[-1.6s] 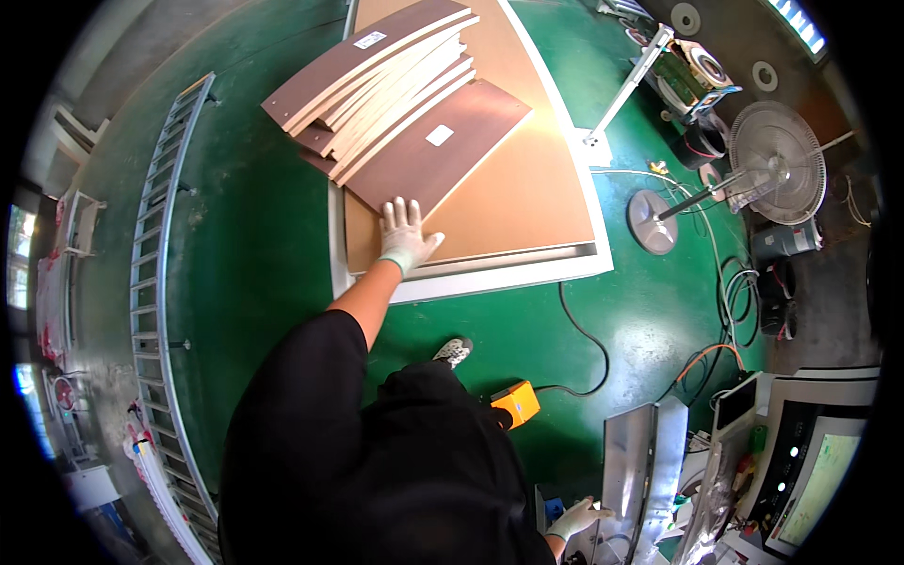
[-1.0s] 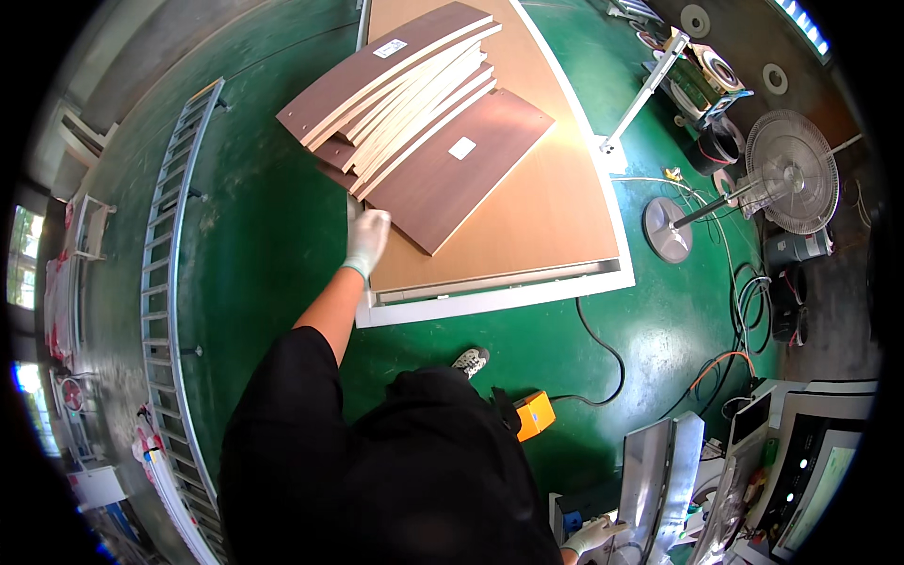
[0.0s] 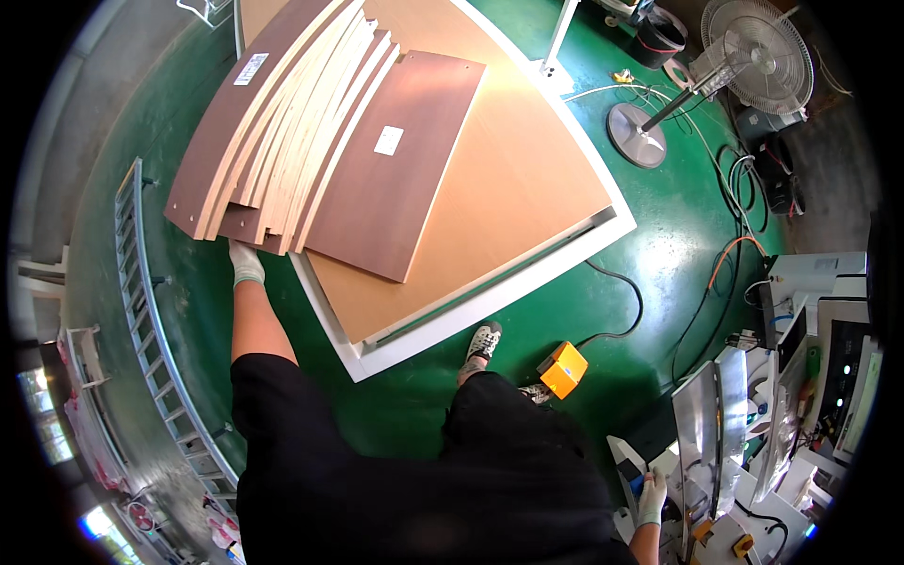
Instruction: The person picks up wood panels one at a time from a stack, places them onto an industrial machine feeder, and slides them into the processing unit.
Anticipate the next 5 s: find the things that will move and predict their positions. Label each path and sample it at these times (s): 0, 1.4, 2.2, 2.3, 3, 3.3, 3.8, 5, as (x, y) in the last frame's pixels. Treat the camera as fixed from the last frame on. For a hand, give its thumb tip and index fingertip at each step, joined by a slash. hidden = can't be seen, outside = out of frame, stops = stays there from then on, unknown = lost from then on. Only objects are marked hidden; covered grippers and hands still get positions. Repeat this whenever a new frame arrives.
narrow brown wood panel with label: (249, 73) (339, 78) (466, 277) (552, 335) (691, 472) (701, 475) (693, 452) (705, 509)
left hand: (230, 227)/(242, 217) (311, 216)/(323, 217) (548, 390)/(556, 366) (616, 424)/(620, 398) (647, 409)/(639, 408) (658, 447)/(683, 436) (677, 461)/(704, 449) (683, 492)/(698, 482)
right hand: (649, 475)/(655, 466) (637, 442)/(642, 438) (605, 420)/(596, 394) (636, 441)/(623, 404) (659, 510)/(661, 491) (671, 524)/(675, 514) (653, 529)/(648, 530) (653, 529)/(651, 528)

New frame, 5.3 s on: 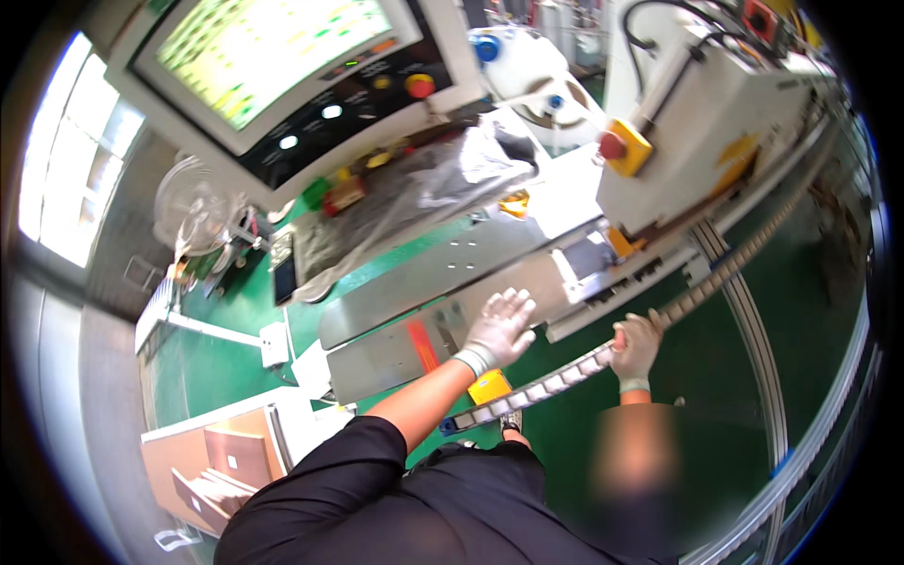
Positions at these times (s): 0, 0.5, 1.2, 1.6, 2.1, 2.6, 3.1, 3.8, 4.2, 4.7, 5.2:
narrow brown wood panel with label: (200, 505) (200, 505) (206, 507) (229, 517) (250, 486) (339, 410) (428, 374) (445, 341) (456, 320) (484, 305) (569, 262)
left hand: (529, 336)/(528, 303) (340, 412)/(336, 400) (241, 533)/(242, 533) (251, 532)/(256, 523) (299, 497)/(299, 486) (352, 425)/(371, 410) (419, 423)/(412, 396) (416, 391)/(398, 352) (427, 368)/(410, 330) (454, 356)/(437, 318) (554, 304)/(542, 265)
right hand: (618, 329)/(618, 328) (590, 323)/(600, 320) (500, 342)/(516, 334) (414, 415)/(416, 410) (366, 463)/(364, 442) (422, 437)/(419, 418) (559, 340)/(550, 341) (572, 338)/(575, 338) stops

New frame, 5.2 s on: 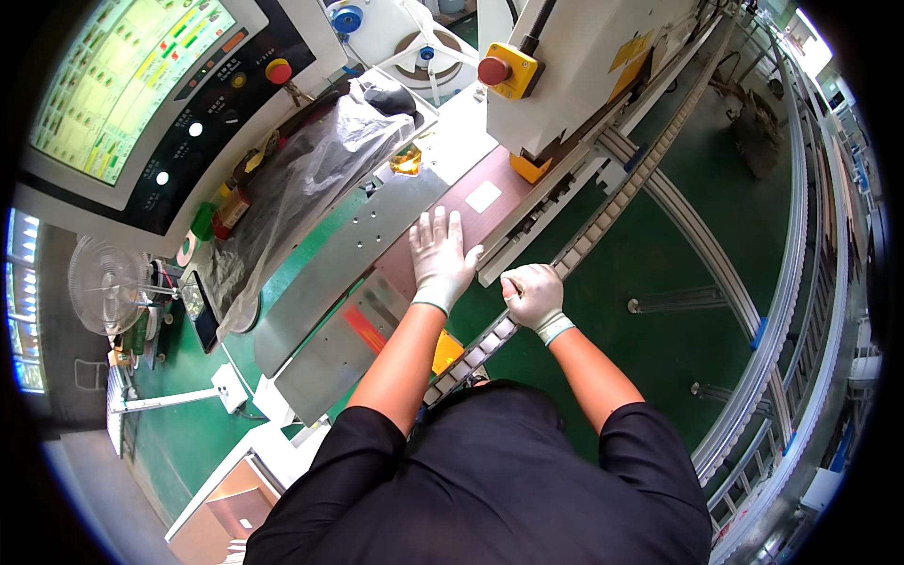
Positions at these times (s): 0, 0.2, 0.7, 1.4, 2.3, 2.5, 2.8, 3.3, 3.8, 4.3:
narrow brown wood panel with label: (477, 203) (488, 194) (489, 181) hidden hidden hidden hidden hidden hidden hidden
narrow brown wood panel with label: outside outside outside outside outside outside outside (255, 508) (278, 442) (351, 377)
left hand: (475, 250)/(450, 215) (445, 269)/(425, 233) (400, 350)/(383, 322) (323, 529)/(323, 522) outside outside outside (318, 491)/(319, 473) (362, 433)/(376, 420) (416, 405)/(415, 391)
right hand: (506, 283)/(508, 283) (506, 281)/(508, 283) (503, 272)/(507, 272) (319, 346)/(329, 343) (320, 343)/(327, 344) (324, 342)/(327, 343) (321, 338)/(327, 340) (325, 468)/(323, 460) (357, 427)/(355, 424) (441, 325)/(435, 324)

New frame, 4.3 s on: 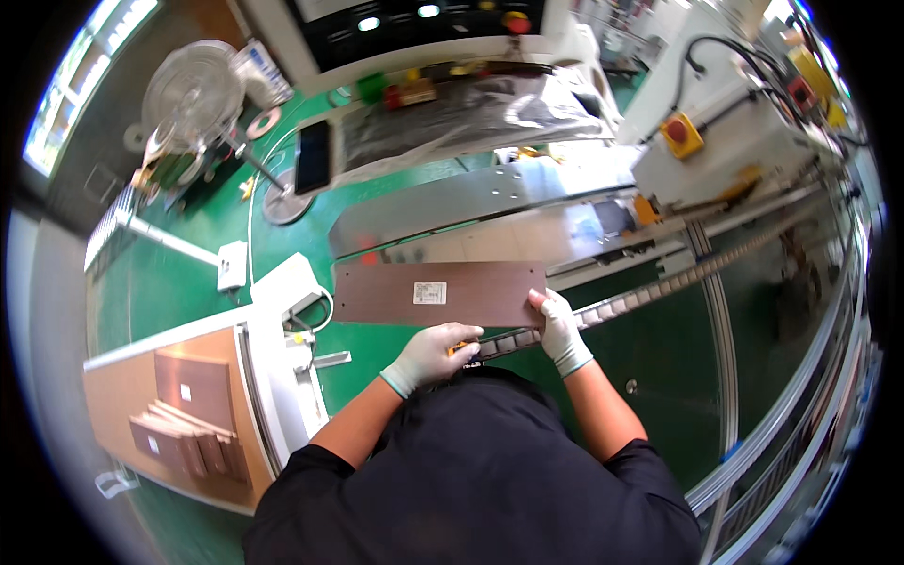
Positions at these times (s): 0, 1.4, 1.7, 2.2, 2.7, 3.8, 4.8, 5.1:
narrow brown wood panel with label: (436, 292) (583, 222) (604, 216) (627, 198) hidden hidden hidden hidden
left hand: (476, 349)/(479, 338) (479, 273)/(467, 238) (478, 272)/(468, 242) (412, 250)/(396, 218) (370, 257)/(345, 223) (357, 276)/(357, 289) (345, 366)/(349, 365) (178, 439)/(171, 438)
right hand: (532, 292)/(522, 291) (617, 232)/(577, 253) (625, 253)/(609, 245) (563, 284)/(564, 271) (568, 302)/(570, 288) (441, 205)/(467, 197) (370, 309)/(362, 272) (384, 313)/(370, 273)

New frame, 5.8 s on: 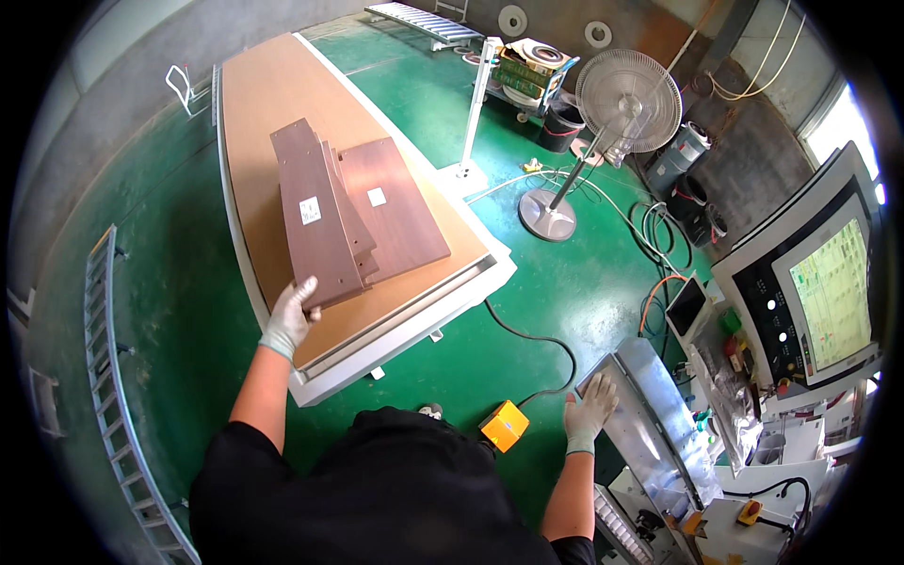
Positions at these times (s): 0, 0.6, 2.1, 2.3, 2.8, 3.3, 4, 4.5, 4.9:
narrow brown wood panel with label: (312, 213) (538, 355) (644, 447) (647, 449) (667, 480) (675, 499) hidden hidden hidden
left hand: (314, 276)/(315, 272) (462, 393)/(472, 379) (589, 424)/(618, 395) (590, 426)/(615, 395) (589, 426)/(606, 400) (588, 424)/(606, 399) (587, 425)/(605, 399) (550, 358)/(539, 356) (352, 202)/(333, 198)
right hand: (572, 397)/(601, 375) (570, 376)/(579, 367) (624, 460)/(611, 450) (640, 466)/(616, 451) (663, 503)/(645, 486) (661, 527)/(657, 517) (627, 479)/(636, 470) (610, 469)/(617, 456) (617, 465)/(620, 457)

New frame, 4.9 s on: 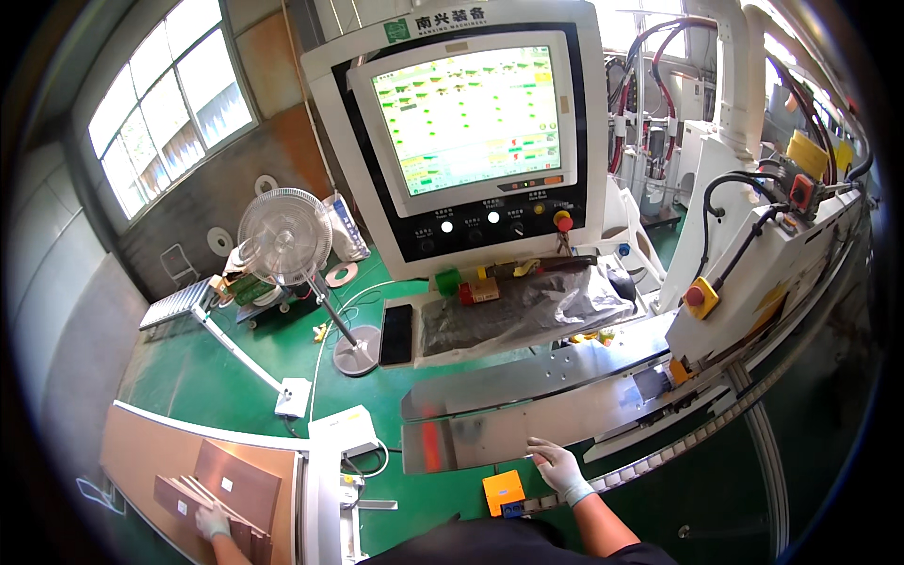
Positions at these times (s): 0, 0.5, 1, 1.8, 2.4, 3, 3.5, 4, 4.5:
narrow brown wood panel with label: (184, 507) (183, 510) (199, 530) (279, 491) (476, 470) (503, 435) (531, 418) (561, 405) (613, 393)
left hand: (213, 504)/(206, 509) (218, 529)/(209, 542) (242, 564)/(242, 561) (334, 551)/(336, 541) (411, 542)/(417, 532) (390, 443)/(379, 433) (460, 463)/(448, 427) (480, 450)/(460, 418) (478, 449)/(468, 426)
right hand: (534, 456)/(529, 448) (541, 449)/(535, 445) (537, 445)/(533, 442) (547, 443)/(539, 439) (551, 447)/(547, 439) (575, 444)/(570, 438) (575, 446)/(577, 435) (556, 449)/(578, 433) (624, 409)/(641, 409)

